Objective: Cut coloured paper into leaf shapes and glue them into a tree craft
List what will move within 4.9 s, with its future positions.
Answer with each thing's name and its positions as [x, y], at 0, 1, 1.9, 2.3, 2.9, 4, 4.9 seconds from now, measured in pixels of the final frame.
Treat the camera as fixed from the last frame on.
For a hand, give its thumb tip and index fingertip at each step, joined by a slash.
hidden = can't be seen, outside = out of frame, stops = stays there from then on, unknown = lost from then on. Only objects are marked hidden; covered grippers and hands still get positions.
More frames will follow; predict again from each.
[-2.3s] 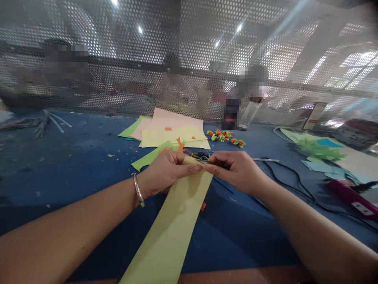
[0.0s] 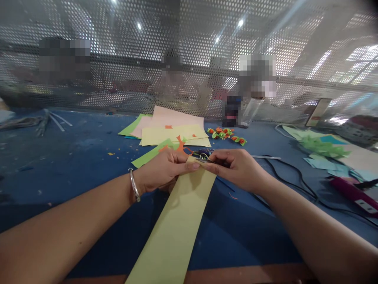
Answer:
long wide yellow paper strip: [176, 225] [182, 227] [181, 227] [183, 228] [182, 230] [128, 205] [125, 221]
scissors with dark red handles: [210, 162] [210, 164] [212, 166] [211, 167] [210, 168] [213, 170] [215, 172]
left hand: [205, 166]/[200, 177] [206, 168]/[201, 178] [208, 173]/[201, 184] [207, 175]/[197, 185] [210, 177]/[196, 188] [152, 146]/[153, 139] [186, 167]/[187, 171]
right hand: [203, 166]/[212, 173] [202, 167]/[211, 174] [202, 171]/[210, 176] [202, 170]/[210, 176] [200, 173]/[211, 179] [202, 174]/[212, 179] [207, 176]/[217, 178]

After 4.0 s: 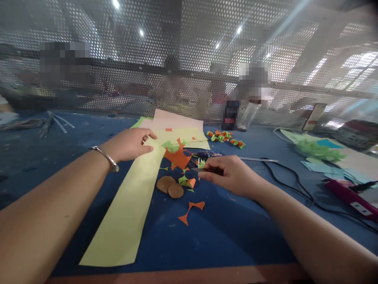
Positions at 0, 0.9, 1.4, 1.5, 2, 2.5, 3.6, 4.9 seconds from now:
long wide yellow paper strip: [129, 205] [126, 220] stops
scissors with dark red handles: [211, 171] [214, 173] [213, 171] [213, 170] [213, 169] [209, 168] [214, 183] [215, 187]
thin yellow paper sliver: [198, 167] [198, 167] [198, 167] [198, 167] [195, 169] [195, 168] [188, 155] [195, 163]
left hand: [153, 148]/[154, 141] [185, 168]/[186, 172] [187, 168]/[190, 170] [189, 168]/[191, 170] [187, 168]/[191, 171] [192, 168]/[188, 175] [193, 155]/[190, 157] [199, 175]/[199, 177]
right hand: [201, 175]/[211, 180] [206, 177]/[216, 179] [210, 174]/[214, 174] [210, 174]/[214, 174] [209, 173]/[215, 174] [206, 172]/[211, 173] [205, 177]/[217, 177] [198, 168]/[201, 168]

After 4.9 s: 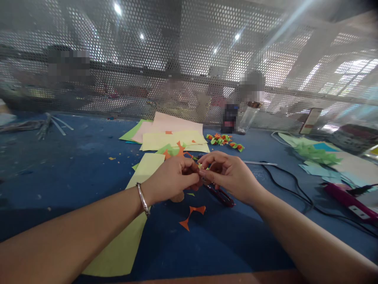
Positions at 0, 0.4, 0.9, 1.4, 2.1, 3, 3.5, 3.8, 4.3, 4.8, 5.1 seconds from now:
thin yellow paper sliver: [198, 169] [198, 171] [200, 168] [201, 168] [201, 169] [201, 167] [190, 154] [191, 155] [186, 150] [197, 158] [199, 160]
thin blue paintbrush: hidden hidden hidden hidden hidden hidden hidden hidden [210, 160] [224, 144] [222, 147]
left hand: [201, 180]/[201, 182] [200, 182]/[199, 185] [205, 182]/[201, 185] [202, 183]/[201, 186] [203, 182]/[202, 185] [207, 175]/[202, 161] [196, 160]/[189, 153] [198, 161]/[191, 154] [193, 157]/[187, 155] [207, 166]/[199, 162] [210, 168]/[204, 159]
right hand: [200, 173]/[203, 172] [201, 176]/[203, 174] [201, 174]/[204, 168] [199, 173]/[201, 168] [202, 171]/[204, 172] [201, 165]/[204, 169] [219, 178]/[217, 181] [221, 182]/[222, 184] [217, 173]/[215, 170] [219, 147]/[220, 149] [215, 148]/[216, 150]

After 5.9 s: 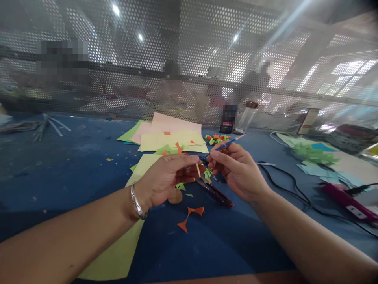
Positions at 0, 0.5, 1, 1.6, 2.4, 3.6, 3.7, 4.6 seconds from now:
thin yellow paper sliver: [198, 168] [198, 169] [199, 169] [202, 167] [203, 167] [202, 168] [200, 169] [192, 161]
thin blue paintbrush: [221, 148] [223, 150] [226, 155] [228, 155] [229, 159] [227, 163] [227, 162] [236, 152]
left hand: [200, 157]/[202, 162] [200, 163]/[198, 172] [203, 168]/[201, 171] [204, 171]/[201, 165] [201, 167]/[200, 164] [199, 173]/[196, 166] [200, 169]/[197, 167] [193, 163]/[190, 161]
right hand: [212, 153]/[214, 154] [213, 152]/[215, 156] [207, 158]/[211, 165] [208, 160]/[211, 165] [208, 164]/[209, 166] [204, 169]/[207, 171] [204, 168]/[207, 171] [217, 154]/[222, 162]

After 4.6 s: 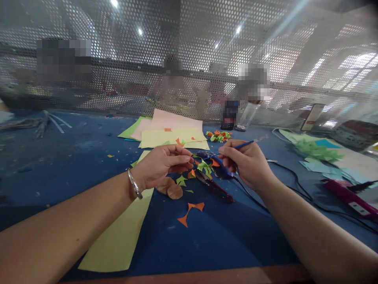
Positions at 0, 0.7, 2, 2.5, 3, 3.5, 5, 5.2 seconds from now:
thin yellow paper sliver: [192, 157] [192, 157] [192, 159] [193, 158] [191, 157] [188, 152] [197, 194] [197, 194]
thin blue paintbrush: [237, 148] [239, 150] [239, 152] [237, 152] [239, 154] [235, 166] [232, 152] [229, 154]
left hand: [193, 159]/[190, 157] [200, 165]/[194, 150] [201, 168]/[195, 151] [201, 167]/[194, 149] [202, 163]/[193, 146] [197, 160]/[184, 140] [191, 175]/[198, 173] [189, 174]/[198, 174]
right hand: [218, 149]/[222, 158] [218, 150]/[223, 162] [216, 153]/[221, 166] [215, 153]/[220, 165] [214, 155]/[217, 165] [211, 163]/[212, 168] [221, 168]/[235, 174] [221, 172]/[239, 176]

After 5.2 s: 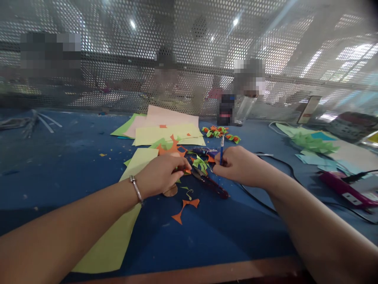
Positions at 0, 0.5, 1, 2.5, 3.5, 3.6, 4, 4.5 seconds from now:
thin blue paintbrush: [222, 150] [209, 177] [211, 184] stops
small orange and green paper piece: [187, 170] [189, 158] [191, 161] [190, 164] stops
left hand: [182, 172]/[192, 171] [189, 159]/[188, 159] [188, 162]/[190, 147] [189, 166]/[192, 165] [193, 167]/[195, 162] [193, 166]/[194, 162] [194, 167]/[194, 164] [190, 168]/[190, 167]
right hand: [215, 168]/[233, 172] [203, 166]/[211, 170] [196, 164]/[198, 169] [193, 166]/[193, 171] [200, 165]/[199, 169] [201, 165]/[200, 169] [200, 166]/[199, 168] [200, 169]/[195, 169]

